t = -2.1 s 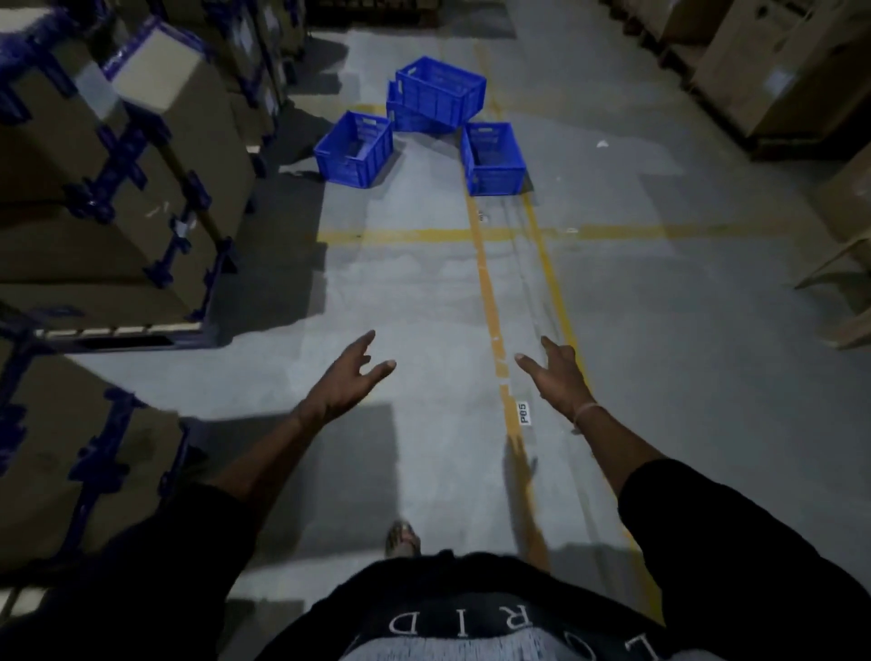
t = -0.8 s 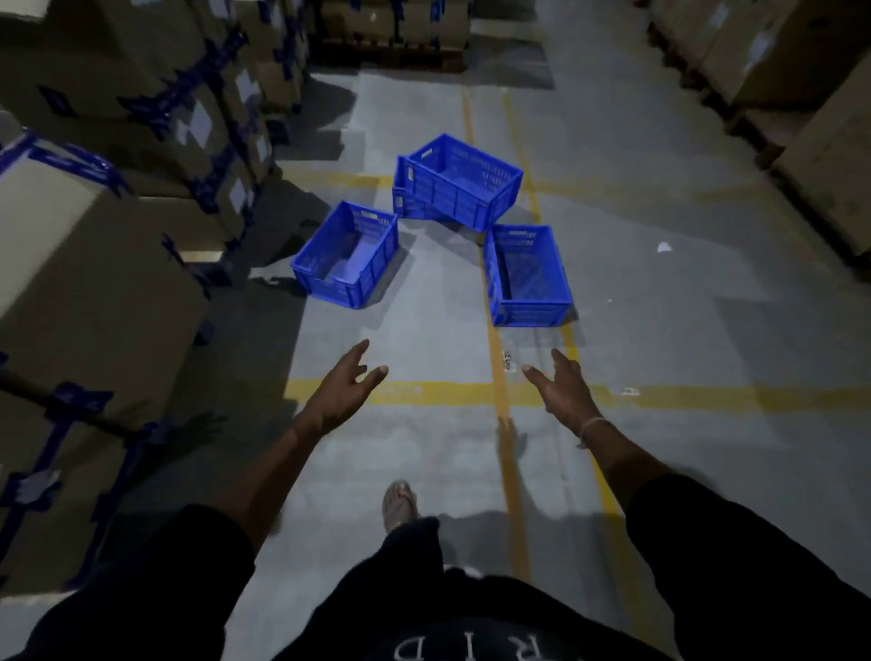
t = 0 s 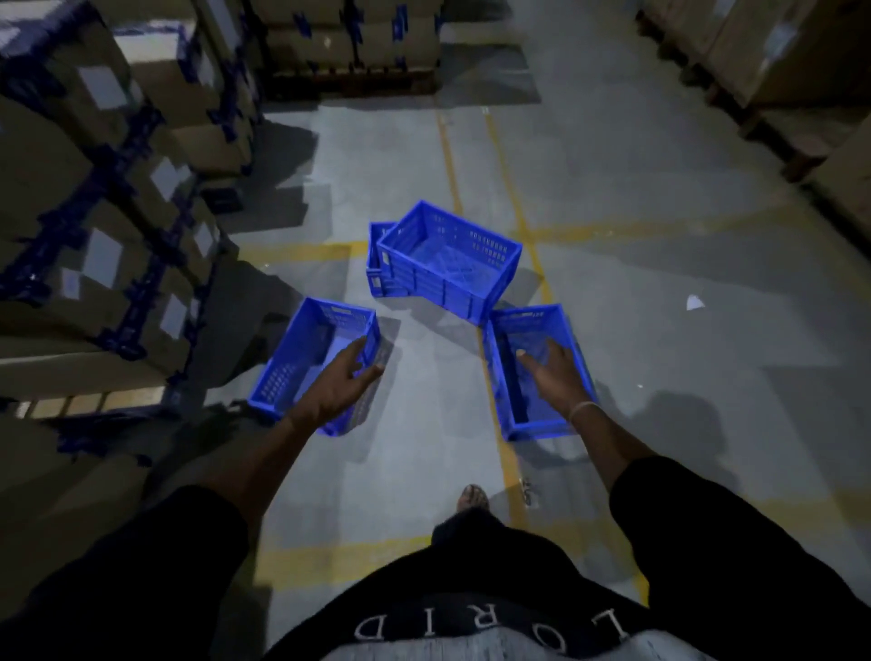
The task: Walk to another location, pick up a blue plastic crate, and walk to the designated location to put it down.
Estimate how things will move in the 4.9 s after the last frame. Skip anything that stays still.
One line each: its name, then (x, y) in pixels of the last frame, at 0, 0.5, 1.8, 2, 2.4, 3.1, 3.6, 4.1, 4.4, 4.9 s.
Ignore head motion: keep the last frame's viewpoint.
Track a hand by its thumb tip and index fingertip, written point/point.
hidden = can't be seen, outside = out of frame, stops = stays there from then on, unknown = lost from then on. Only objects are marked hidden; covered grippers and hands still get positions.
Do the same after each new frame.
blue plastic crate: (449, 259) (449, 259) (452, 259) (452, 258) (453, 224) (431, 147) (392, 180) (309, 243) (264, 306) (230, 396)
left hand: (382, 367)/(367, 340) (404, 225)/(391, 209) (410, 235)/(410, 221) (409, 230)/(410, 219) (397, 198)/(401, 187) (347, 138)/(347, 117) (310, 196)/(292, 180) (231, 298)/(194, 286) (192, 394)/(145, 393) (213, 527)/(164, 559)
right hand: (521, 351)/(541, 345) (509, 231)/(531, 229) (490, 271)/(506, 265) (494, 274)/(506, 263) (503, 238)/(515, 224) (500, 126)/(505, 123) (452, 133)/(450, 119) (353, 176)/(344, 157) (292, 224)/(275, 203) (211, 303)/(178, 292)

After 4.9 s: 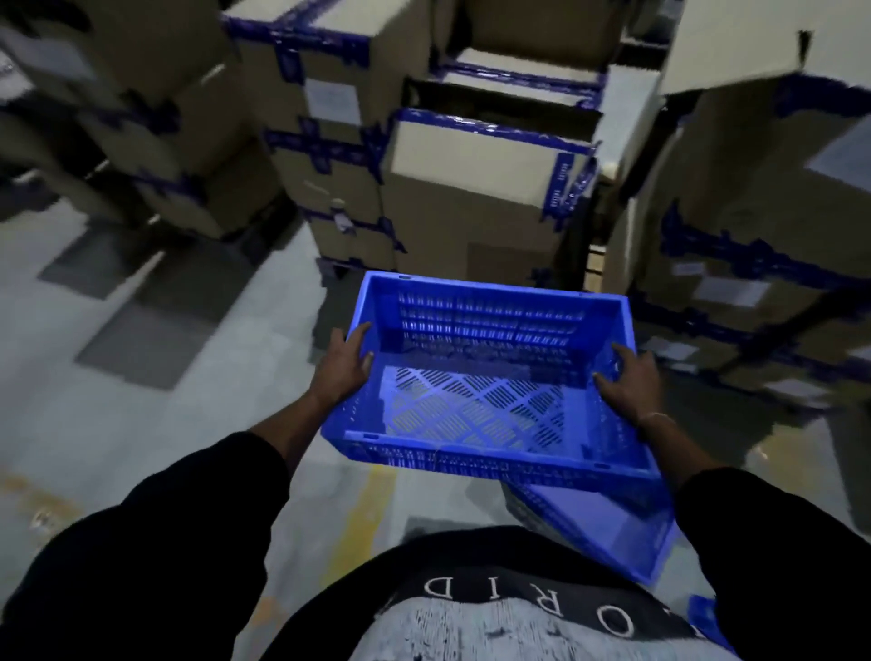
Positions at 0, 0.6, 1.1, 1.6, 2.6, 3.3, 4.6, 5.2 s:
blue plastic crate: (493, 382) (335, 370) (164, 366) (40, 319) outside outside outside outside
left hand: (370, 354)/(364, 324) (206, 418)/(195, 400) (16, 448)/outside outside outside outside outside outside
right hand: (596, 379)/(619, 351) (414, 311)/(419, 287) (236, 292)/(235, 268) (101, 246)/(93, 226) outside outside outside outside

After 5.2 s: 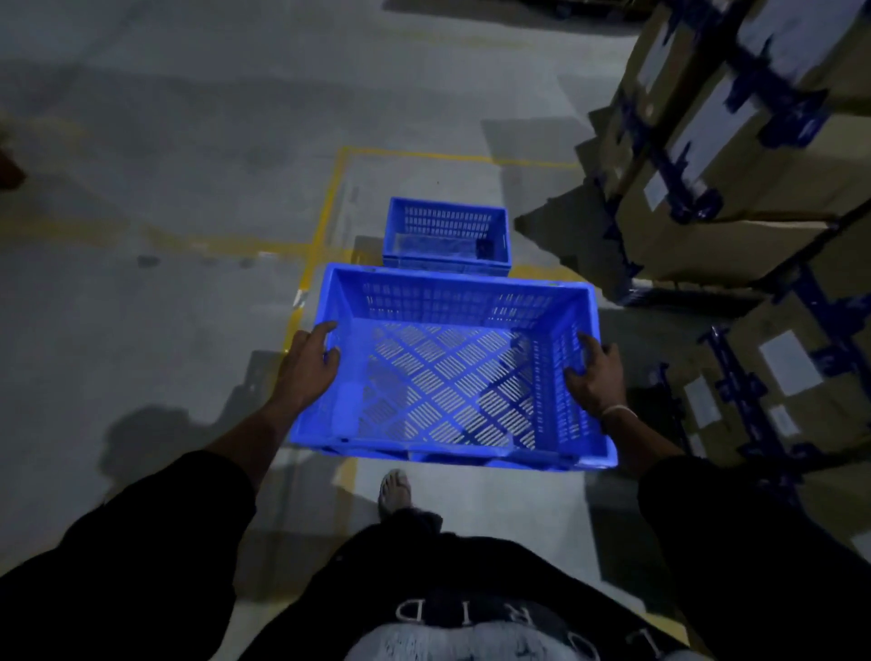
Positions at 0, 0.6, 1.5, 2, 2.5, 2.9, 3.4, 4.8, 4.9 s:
blue plastic crate: (456, 368) (459, 227) (455, 182) (453, 184) (454, 185) (462, 192) stops
left hand: (333, 354)/(332, 326) (358, 226)/(365, 210) (389, 191)/(387, 171) (394, 196)/(391, 171) (397, 198)/(398, 177) (406, 207)/(399, 181) (459, 169)/(449, 143) (513, 290)/(558, 293) (512, 326)/(559, 333)
right hand: (569, 376)/(581, 342) (552, 245)/(551, 223) (513, 200)/(520, 179) (510, 204)/(519, 178) (499, 205)/(511, 188) (498, 207)/(510, 191) (513, 166)/(537, 162) (494, 391)/(511, 447) (475, 442)/(485, 506)

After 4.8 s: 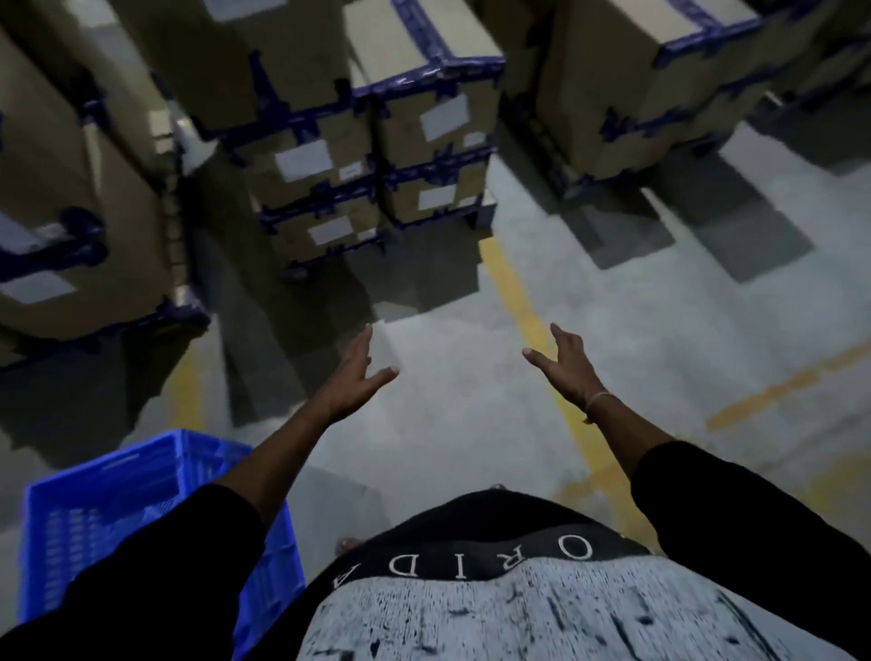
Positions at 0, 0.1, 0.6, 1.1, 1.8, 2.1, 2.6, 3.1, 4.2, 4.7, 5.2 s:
left hand: (398, 369)/(370, 327) (448, 355)/(422, 314) (667, 299)/(652, 263) (834, 216)/(823, 194) outside outside outside outside outside outside outside
right hand: (526, 348)/(552, 323) (580, 347)/(606, 328) (812, 352)/(843, 356) outside outside outside outside outside outside outside outside

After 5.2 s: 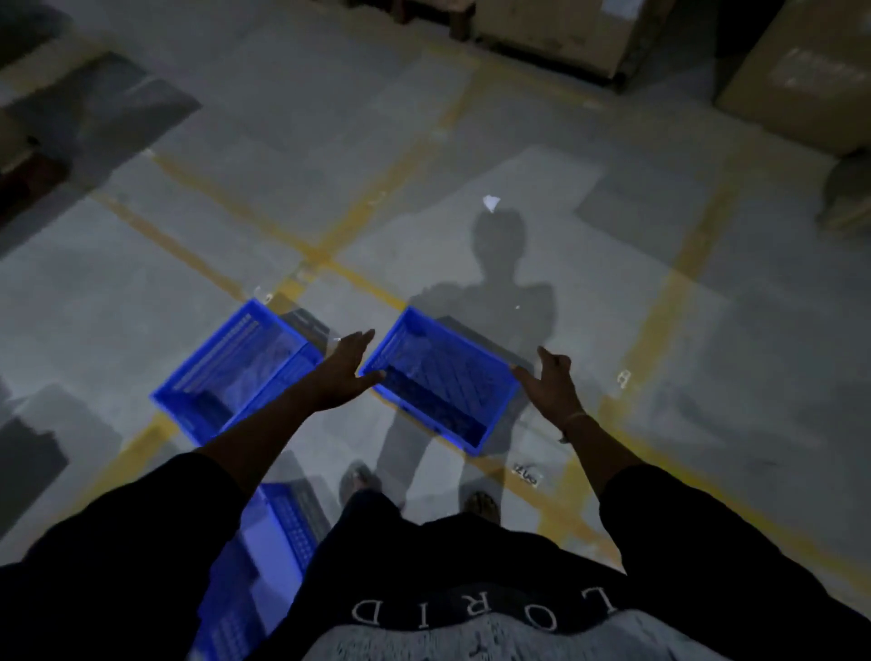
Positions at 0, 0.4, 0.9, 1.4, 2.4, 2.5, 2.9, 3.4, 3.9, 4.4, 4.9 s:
blue plastic crate: (442, 379) (442, 379) (442, 379) (442, 379) (452, 341) (454, 343) (507, 394) (649, 546) outside outside outside
left hand: (385, 372)/(368, 332) (366, 321)/(373, 292) (389, 348)/(394, 326) (400, 352)/(400, 329) (379, 272)/(398, 243) (376, 267)/(395, 235) (442, 283)/(480, 247) (631, 381)/(686, 367) outside outside outside
right hand: (512, 368)/(540, 353) (476, 361)/(509, 364) (470, 387)/(492, 390) (483, 398)/(505, 396) (522, 405)/(555, 381) (530, 416)/(565, 394) (583, 527)/(628, 513) outside outside outside outside

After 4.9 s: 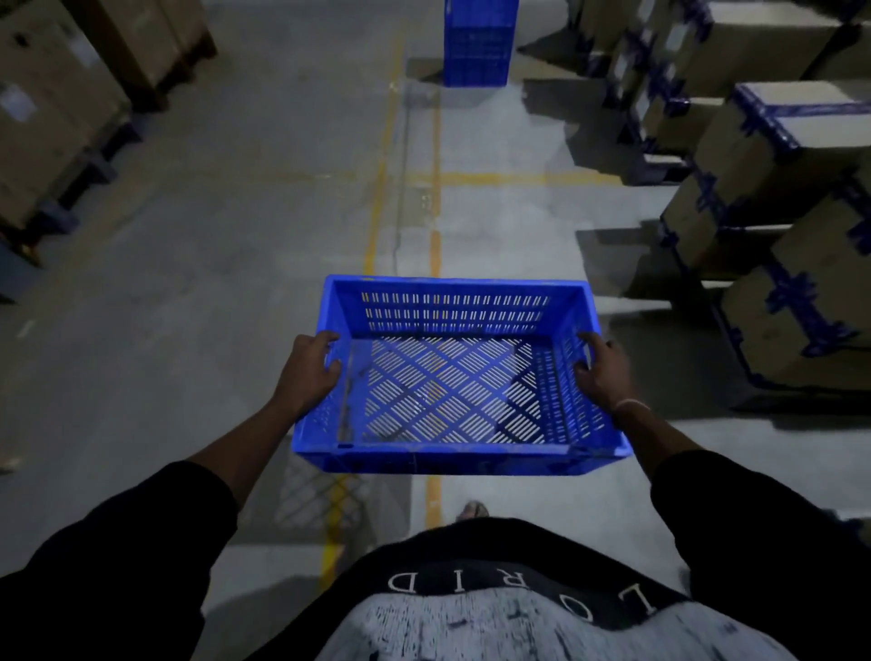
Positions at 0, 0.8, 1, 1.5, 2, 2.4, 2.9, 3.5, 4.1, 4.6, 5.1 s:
blue plastic crate: (460, 375) (471, 164) (473, 128) (496, 64) (497, 31) outside outside outside outside outside outside
left hand: (335, 367)/(335, 340) (386, 154)/(384, 138) (395, 115)/(393, 101) (431, 56)/(430, 46) (441, 28)/(439, 20) outside outside outside outside outside outside
right hand: (578, 365)/(581, 337) (551, 160)/(556, 142) (549, 126)/(553, 109) (560, 59)/(563, 53) (551, 24)/(554, 19) outside outside outside outside outside outside

